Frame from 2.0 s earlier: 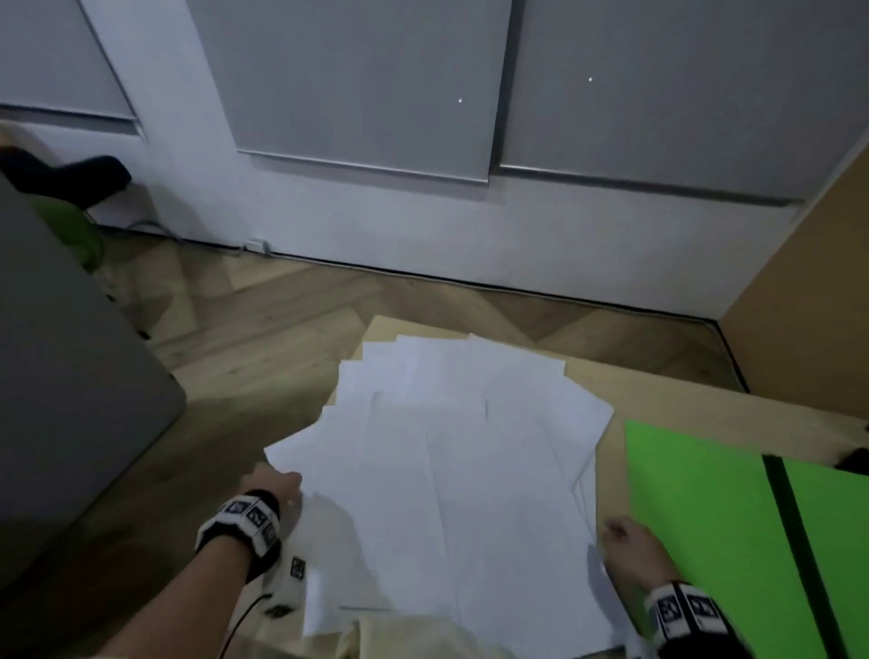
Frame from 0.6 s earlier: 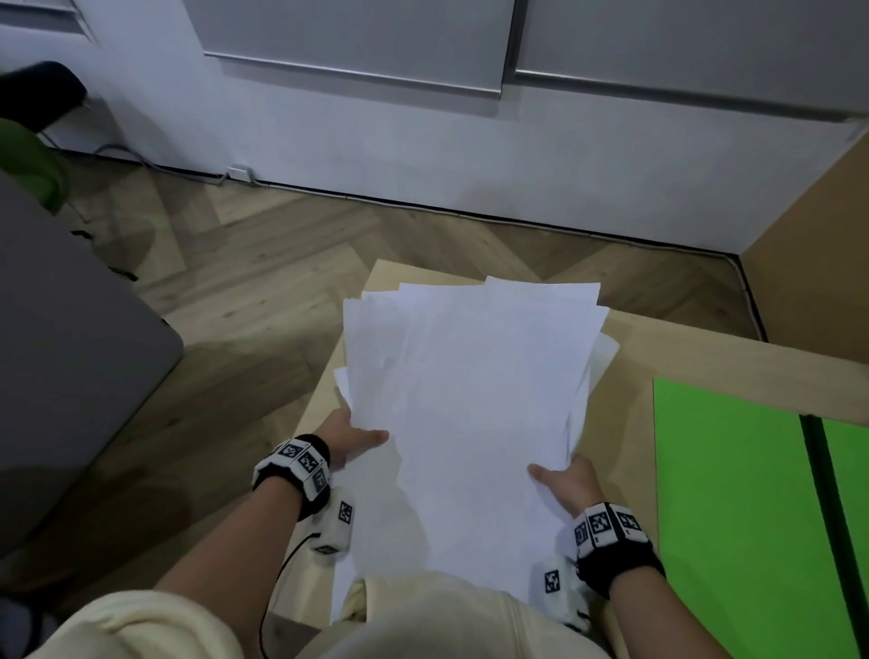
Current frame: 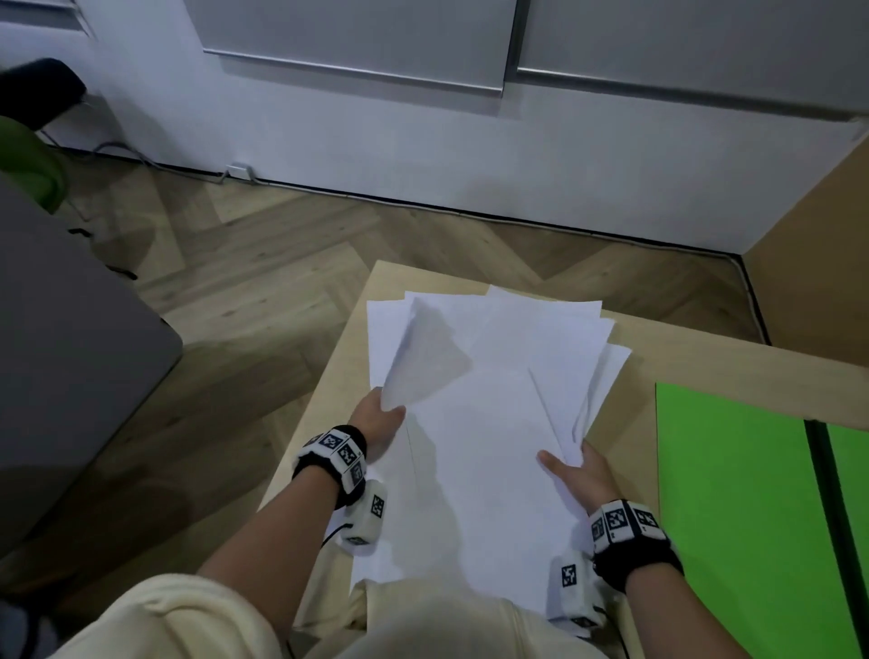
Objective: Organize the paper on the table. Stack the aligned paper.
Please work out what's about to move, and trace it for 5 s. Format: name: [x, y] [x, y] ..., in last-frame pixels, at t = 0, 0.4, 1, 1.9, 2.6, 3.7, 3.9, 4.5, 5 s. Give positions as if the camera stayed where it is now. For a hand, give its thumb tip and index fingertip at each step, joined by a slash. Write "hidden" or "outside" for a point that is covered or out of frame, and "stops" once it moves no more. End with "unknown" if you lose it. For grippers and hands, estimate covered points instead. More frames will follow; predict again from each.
stack of white paper sheets: [478, 442] [480, 438] [482, 448] [476, 448] [477, 434] [476, 420] [499, 343] [577, 179] [531, 292]
left hand: [402, 409]/[397, 402] [387, 411]/[381, 423] [391, 417]/[393, 425] [391, 426]/[364, 425] [403, 440]/[386, 429] [407, 439]/[395, 421] [413, 386]/[412, 363] [461, 285]/[449, 255] [478, 308]/[475, 261]
right hand: [537, 446]/[567, 439] [588, 453]/[602, 471] [596, 466]/[584, 454] [585, 491]/[588, 494] [539, 456]/[544, 462] [524, 443]/[537, 428] [561, 393]/[573, 371] [612, 304]/[628, 281] [583, 322]/[595, 299]

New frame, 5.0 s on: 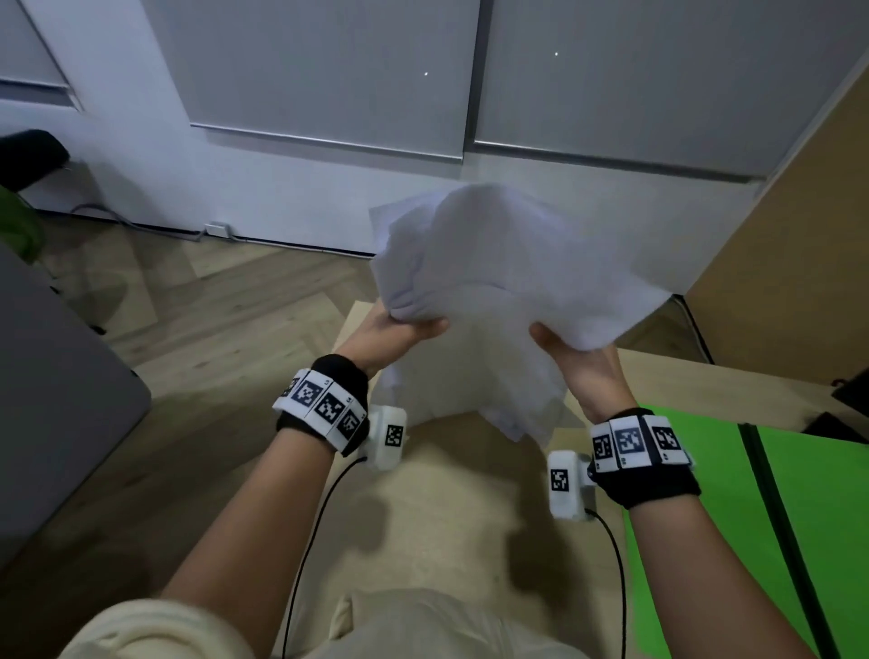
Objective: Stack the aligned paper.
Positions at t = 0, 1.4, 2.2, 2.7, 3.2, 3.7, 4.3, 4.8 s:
stack of white paper sheets: [489, 306] [492, 345] [497, 345] [491, 338] [495, 363] [497, 365] [496, 363] [490, 369]
left hand: [447, 321]/[443, 284] [396, 382]/[397, 336] [488, 291]/[460, 211] [453, 354]/[423, 316] [428, 264]/[430, 285] [472, 312]/[449, 303] [463, 300]/[450, 307] [445, 340]/[438, 305]
right hand: [531, 327]/[540, 311] [542, 343]/[549, 335] [548, 342]/[558, 335] [553, 343]/[562, 325] [581, 336]/[560, 331] [587, 314]/[586, 305] [568, 327]/[596, 298] [541, 348]/[554, 320]

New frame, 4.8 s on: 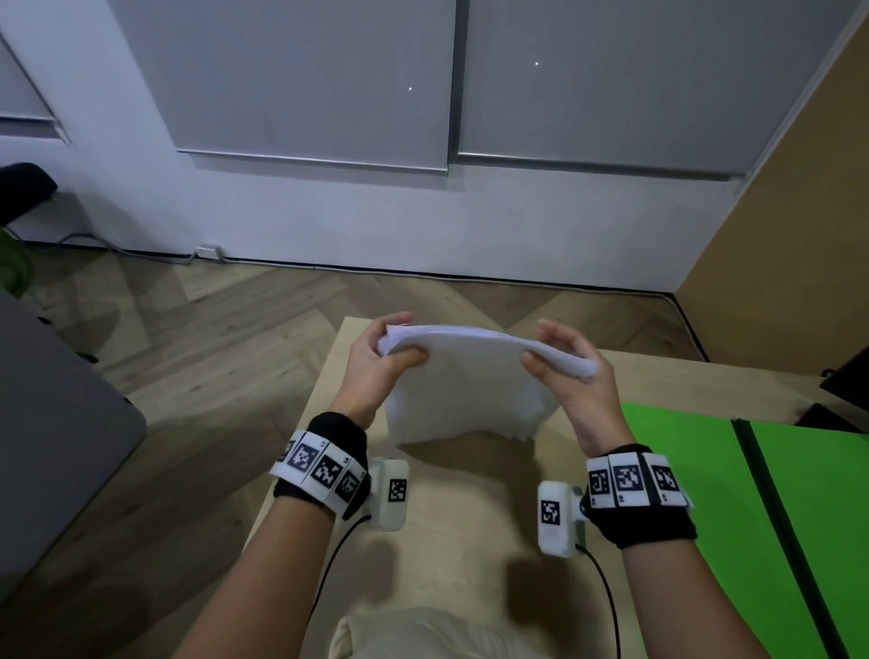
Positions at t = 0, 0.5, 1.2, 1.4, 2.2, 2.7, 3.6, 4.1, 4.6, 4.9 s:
stack of white paper sheets: [475, 380] [473, 404] [452, 375] [448, 405] [457, 387] [452, 407] [466, 393] [474, 385] [467, 371] [470, 393]
left hand: [429, 354]/[421, 319] [443, 346]/[441, 341] [352, 377]/[351, 366] [366, 408]/[366, 392] [381, 380]/[379, 371] [427, 399]/[417, 374] [434, 358]/[438, 349] [412, 289]/[447, 326] [381, 293]/[395, 344] [438, 348]/[442, 339]
right hand: [524, 357]/[536, 328] [500, 346]/[503, 351] [548, 387]/[551, 382] [533, 392]/[538, 388] [533, 393]/[541, 394] [514, 376]/[506, 380] [515, 371]/[527, 327] [531, 338]/[526, 343] [523, 339]/[520, 347] [513, 359]/[516, 354]

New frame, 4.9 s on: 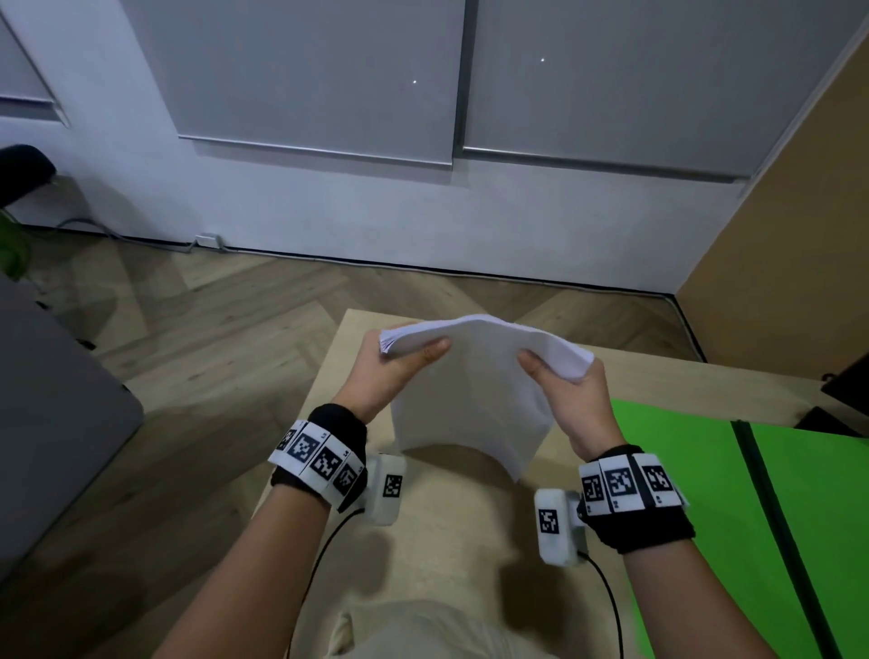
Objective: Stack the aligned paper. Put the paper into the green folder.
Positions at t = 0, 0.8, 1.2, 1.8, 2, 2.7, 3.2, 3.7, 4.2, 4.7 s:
stack of white paper sheets: [475, 387] [479, 387] [480, 392] [472, 395] [477, 402] [514, 422] [657, 500] [783, 587] [785, 566] [677, 517]
green folder with black spine: [770, 530] [770, 530] [770, 530] [770, 530] [770, 530] [770, 530] [770, 530] [759, 549] [684, 520] [601, 490]
left hand: [444, 341]/[448, 332] [437, 392]/[441, 372] [417, 415]/[432, 402] [437, 405]/[438, 395] [407, 325]/[436, 349] [474, 366]/[468, 386] [611, 405]/[594, 439] [648, 517]/[647, 517] [631, 452]/[605, 449] [566, 401]/[554, 417]
right hand: [520, 354]/[522, 349] [507, 402]/[520, 395] [510, 415]/[523, 409] [504, 426]/[510, 430] [544, 374]/[533, 392] [596, 358]/[582, 376] [703, 482]/[699, 477] [859, 586]/outside [854, 559]/[858, 559] [737, 493]/[743, 489]

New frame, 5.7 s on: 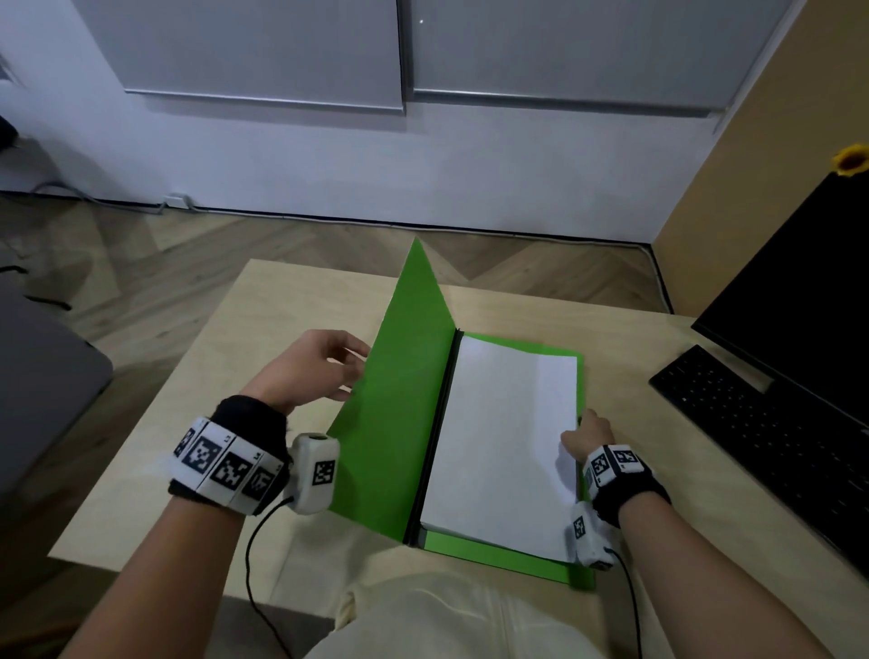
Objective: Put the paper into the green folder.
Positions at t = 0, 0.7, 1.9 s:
green folder with black spine: [434, 424] [503, 441] [442, 402]
left hand: [356, 370]/[370, 358] [440, 399]/[444, 402] [375, 398]/[367, 403]
right hand: [568, 433]/[584, 423] [575, 429]/[578, 403] [490, 425]/[501, 429]

